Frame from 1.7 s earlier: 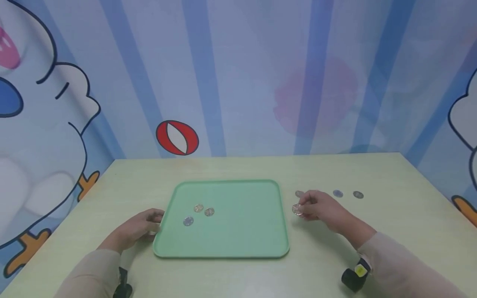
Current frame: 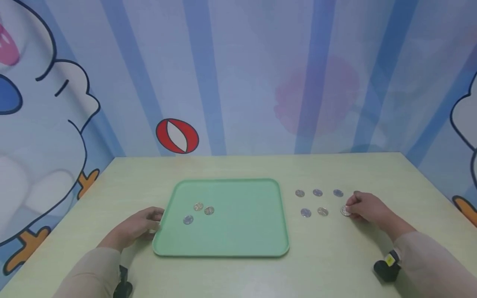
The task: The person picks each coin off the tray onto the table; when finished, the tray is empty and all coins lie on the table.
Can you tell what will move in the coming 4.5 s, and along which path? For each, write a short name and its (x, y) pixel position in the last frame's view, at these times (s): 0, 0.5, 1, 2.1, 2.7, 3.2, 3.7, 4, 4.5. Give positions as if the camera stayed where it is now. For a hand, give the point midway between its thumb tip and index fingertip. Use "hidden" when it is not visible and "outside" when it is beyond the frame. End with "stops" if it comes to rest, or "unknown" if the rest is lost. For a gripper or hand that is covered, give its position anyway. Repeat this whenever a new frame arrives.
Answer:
right hand: (338, 204) (338, 206) (337, 204) (293, 192) (260, 197) (236, 202) (217, 204) (209, 204) (209, 205)

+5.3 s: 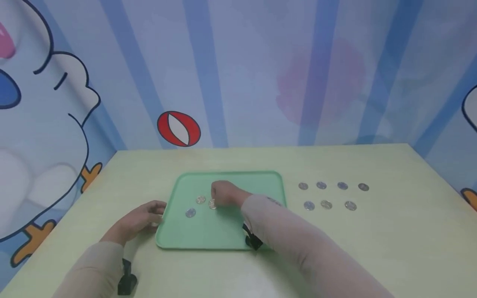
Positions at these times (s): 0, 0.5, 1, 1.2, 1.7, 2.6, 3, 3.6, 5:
silver coin: (213, 204) (216, 202) (225, 200) (234, 197) (254, 191) (303, 189) (332, 190) (364, 194) (372, 205)
right hand: (216, 197) (217, 196) (226, 194) (234, 192) (253, 186) (300, 183) (326, 185) (355, 190) (365, 200)

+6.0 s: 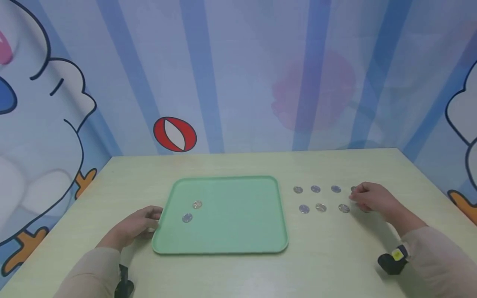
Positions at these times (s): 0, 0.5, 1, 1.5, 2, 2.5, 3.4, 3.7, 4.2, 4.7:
right hand: (342, 194) (319, 189) (295, 187) (271, 189) (251, 188) (231, 190) (205, 196) (202, 196) stops

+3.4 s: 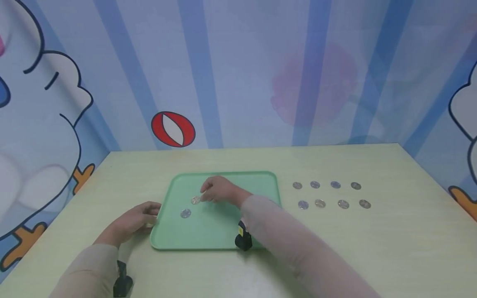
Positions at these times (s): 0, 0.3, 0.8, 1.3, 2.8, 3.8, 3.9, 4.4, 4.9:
pale gold coin: (195, 199) (195, 199) (195, 200) (196, 201) (210, 202) (242, 207) (247, 207) (270, 212) (294, 219)
right hand: (204, 192) (200, 192) (199, 196) (201, 196) (212, 196) (243, 200) (248, 201) (268, 206) (289, 211)

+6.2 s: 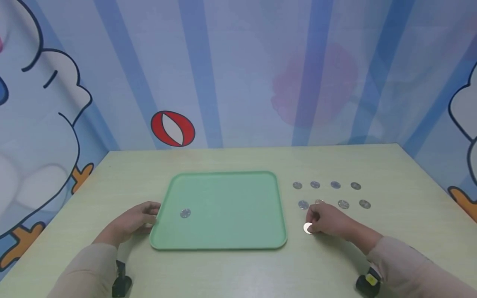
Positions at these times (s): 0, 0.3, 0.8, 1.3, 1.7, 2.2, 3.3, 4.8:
right hand: (301, 220) (302, 220) (300, 212) (274, 208) (249, 208) (222, 205) (188, 206) (195, 207)

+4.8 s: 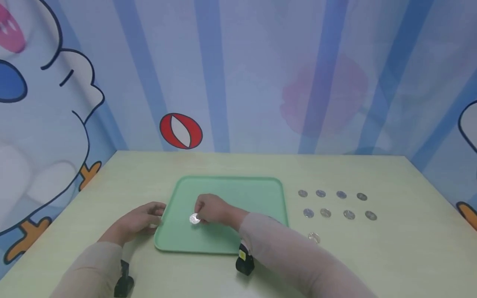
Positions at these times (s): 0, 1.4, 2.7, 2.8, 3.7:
silver coin: (195, 219) (270, 222) (332, 234) stops
right hand: (200, 209) (270, 214) (325, 221) (326, 222) (329, 227)

